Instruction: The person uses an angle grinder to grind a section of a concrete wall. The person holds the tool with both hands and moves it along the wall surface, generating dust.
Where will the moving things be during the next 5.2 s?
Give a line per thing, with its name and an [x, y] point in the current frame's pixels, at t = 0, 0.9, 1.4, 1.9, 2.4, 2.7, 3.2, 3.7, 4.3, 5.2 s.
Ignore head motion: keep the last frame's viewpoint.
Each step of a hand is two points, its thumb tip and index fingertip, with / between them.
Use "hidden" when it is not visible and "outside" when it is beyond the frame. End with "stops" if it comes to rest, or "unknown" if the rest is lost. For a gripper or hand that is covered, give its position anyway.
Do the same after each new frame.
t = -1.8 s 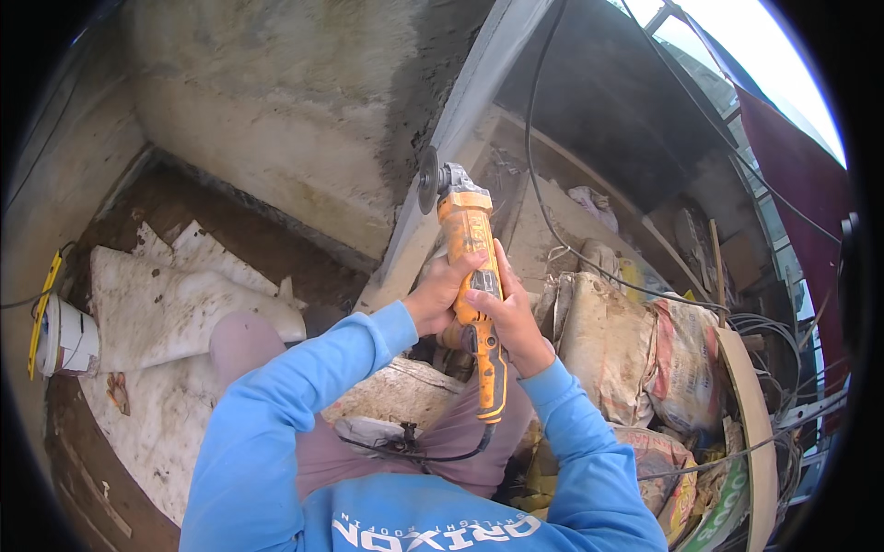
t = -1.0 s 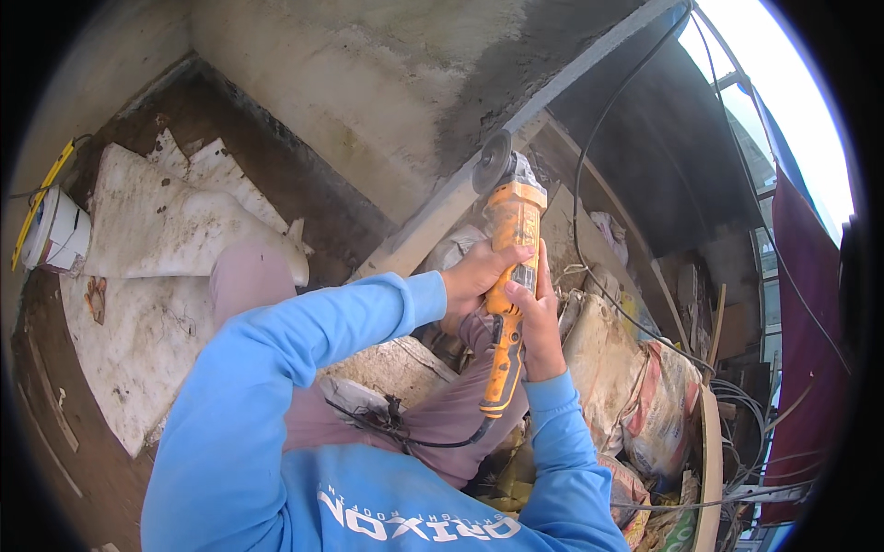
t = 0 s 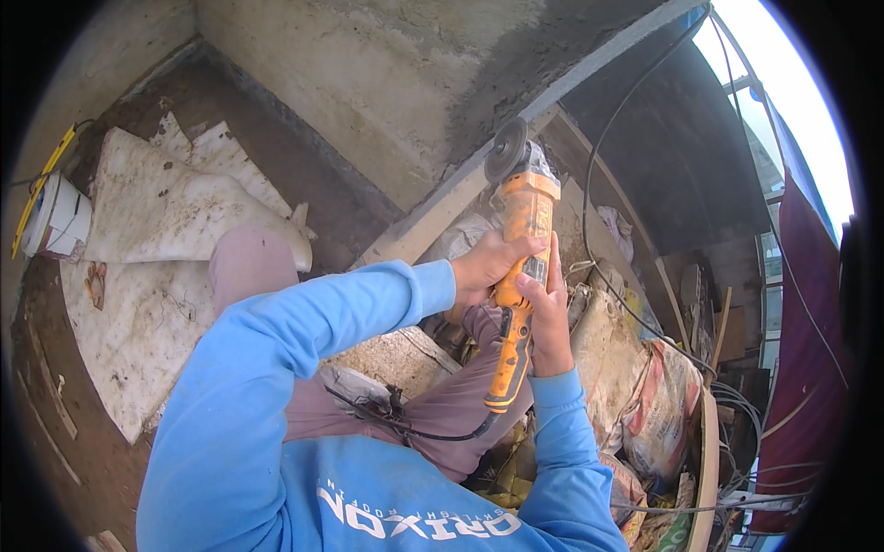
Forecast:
orange corded angle grinder: [524, 257] [522, 261] [516, 266] [516, 264] [514, 269] [519, 256] [511, 268] [510, 268] [518, 256] [509, 272]
left hand: [544, 241]/[542, 248] [542, 244]/[541, 252] [536, 250]/[532, 257] [536, 248]/[535, 255] [534, 253]/[531, 261] [539, 241]/[538, 248] [528, 252]/[526, 262] [530, 251]/[526, 262] [537, 240]/[537, 247] [526, 257]/[527, 265]
right hand: [520, 275]/[544, 235] [519, 279]/[541, 240] [511, 285]/[535, 246] [510, 286]/[535, 244] [508, 292]/[533, 250] [513, 277]/[540, 236] [506, 288]/[532, 247] [505, 289]/[530, 249] [515, 276]/[540, 235] [504, 292]/[530, 251]

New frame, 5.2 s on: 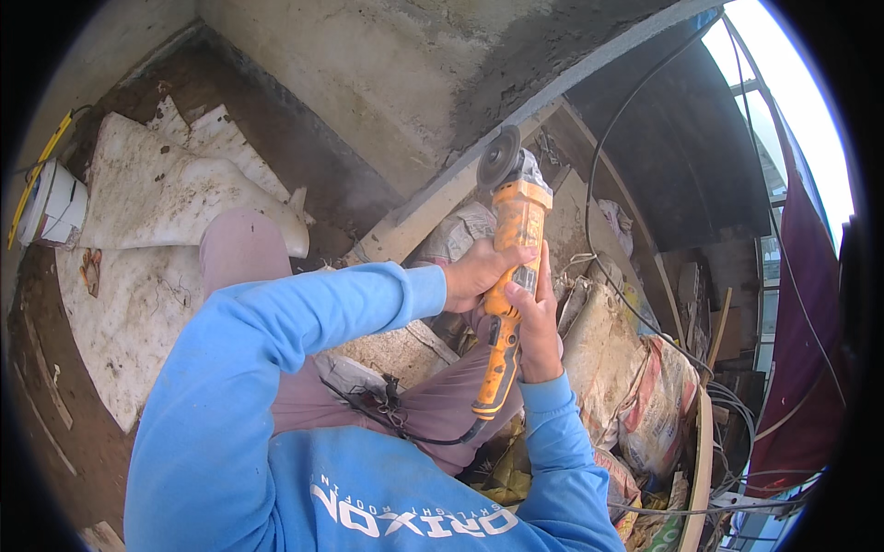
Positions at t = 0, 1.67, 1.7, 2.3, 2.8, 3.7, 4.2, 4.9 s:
left hand: [532, 249]/[532, 257] [533, 253]/[531, 258] [535, 252]/[532, 258] [545, 238]/[542, 244] [538, 248]/[535, 253] [541, 244]/[537, 249] [533, 253]/[531, 257] [534, 253]/[532, 257]

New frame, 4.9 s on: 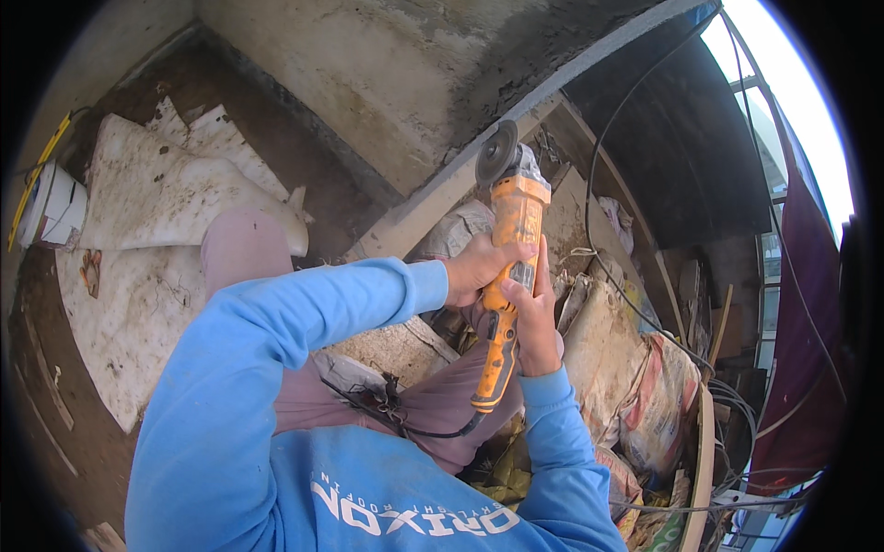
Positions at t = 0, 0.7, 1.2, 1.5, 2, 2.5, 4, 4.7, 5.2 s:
orange corded angle grinder: [511, 257] [518, 247] [515, 251] [509, 258] [507, 260] [514, 254] [509, 257] [520, 241] [510, 256]
left hand: [532, 250]/[531, 254] [540, 237]/[536, 243] [537, 241]/[535, 245] [529, 250]/[527, 252] [527, 252]/[525, 254] [535, 243]/[533, 251] [531, 248]/[527, 253] [543, 230]/[542, 234] [532, 247]/[528, 254]

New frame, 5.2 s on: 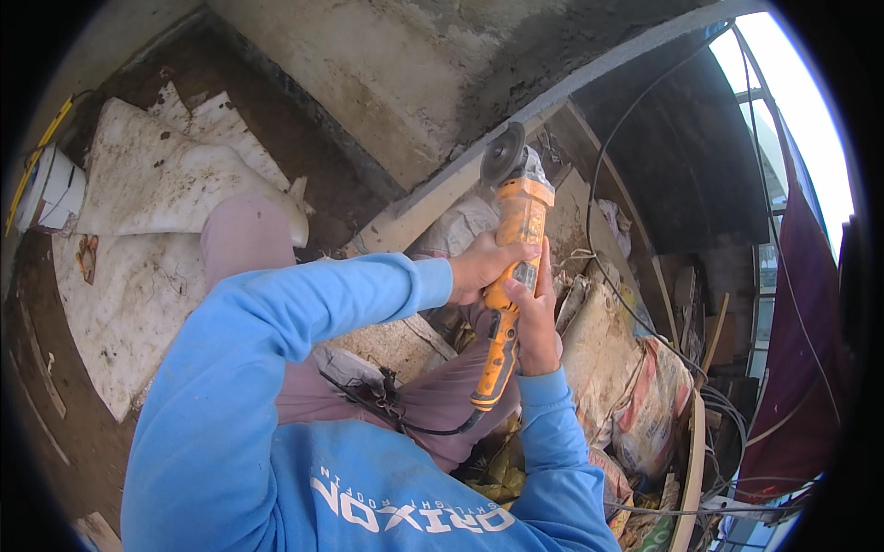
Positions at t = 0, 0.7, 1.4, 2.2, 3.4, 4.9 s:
left hand: [536, 248]/[531, 254] [527, 256]/[525, 256] [541, 242]/[536, 245] [531, 251]/[527, 254] [536, 248]/[533, 248] [519, 260]/[515, 258]
right hand: [508, 282]/[536, 238] [499, 289]/[529, 246] [510, 276]/[539, 233] [503, 284]/[531, 241] [505, 279]/[535, 236] [490, 289]/[520, 248]

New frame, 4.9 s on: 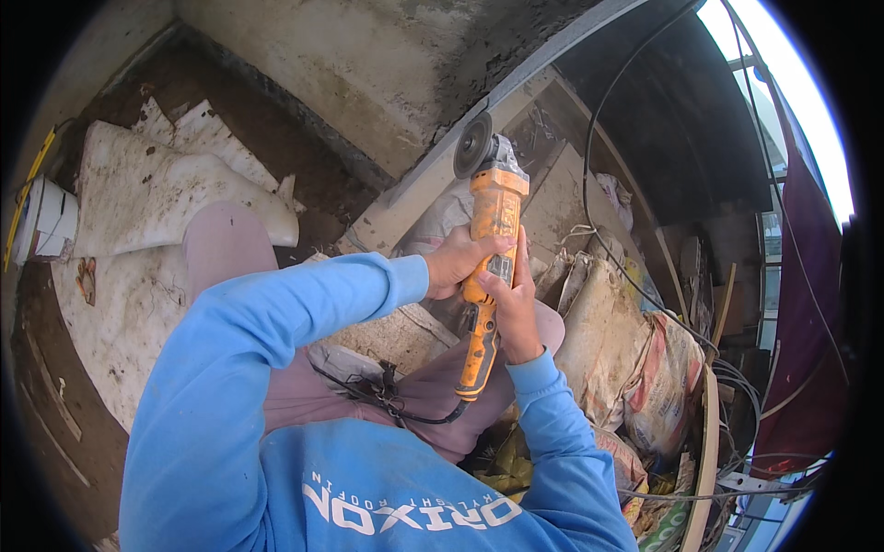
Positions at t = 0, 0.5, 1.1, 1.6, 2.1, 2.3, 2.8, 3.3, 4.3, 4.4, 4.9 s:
orange corded angle grinder: [493, 248] [501, 238] [511, 224] [500, 240] [495, 246] [494, 246] [499, 242] [506, 232] [497, 242] stops
left hand: [510, 241]/[508, 239] [521, 230]/[519, 231] [535, 213]/[529, 219] [521, 231]/[517, 232] [515, 238]/[510, 241] [512, 240]/[508, 242] [519, 233]/[517, 236] [528, 226]/[523, 228] [519, 232]/[516, 233] [518, 234]/[515, 235] [510, 241]/[509, 244]
right hand: [481, 274]/[512, 228] [494, 265]/[525, 218] [503, 251]/[532, 205] [494, 267]/[522, 220] [488, 273]/[518, 227] [484, 273]/[513, 229] [493, 268]/[523, 221] [496, 261]/[525, 213] [491, 269]/[519, 223] [489, 271]/[516, 225] [483, 273]/[514, 229]

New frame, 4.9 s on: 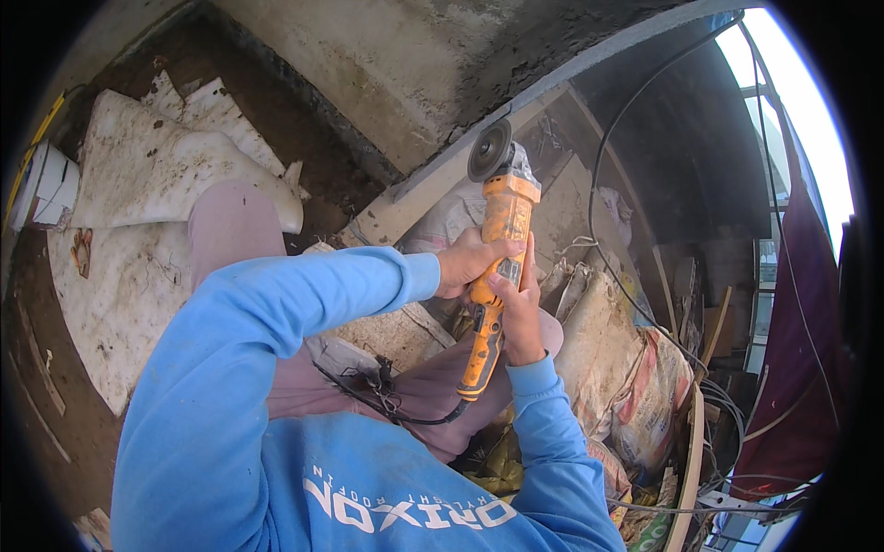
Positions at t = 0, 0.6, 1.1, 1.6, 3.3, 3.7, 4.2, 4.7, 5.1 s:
orange corded angle grinder: [500, 250] [511, 239] [518, 231] [512, 239] [499, 248] [511, 239] [516, 231] [509, 241] [500, 249]
left hand: [519, 246]/[516, 249] [534, 236]/[529, 235] [541, 227]/[537, 225] [534, 235]/[531, 234] [520, 245]/[517, 244] [532, 235]/[527, 234] [540, 226]/[536, 223] [530, 237]/[525, 237] [521, 244]/[518, 243]
right hand: [491, 276]/[522, 235] [502, 268]/[533, 224] [510, 258]/[540, 216] [502, 266]/[531, 223] [492, 275]/[521, 231] [499, 268]/[531, 224] [510, 256]/[540, 214] [498, 269]/[526, 226] [494, 273]/[522, 230]

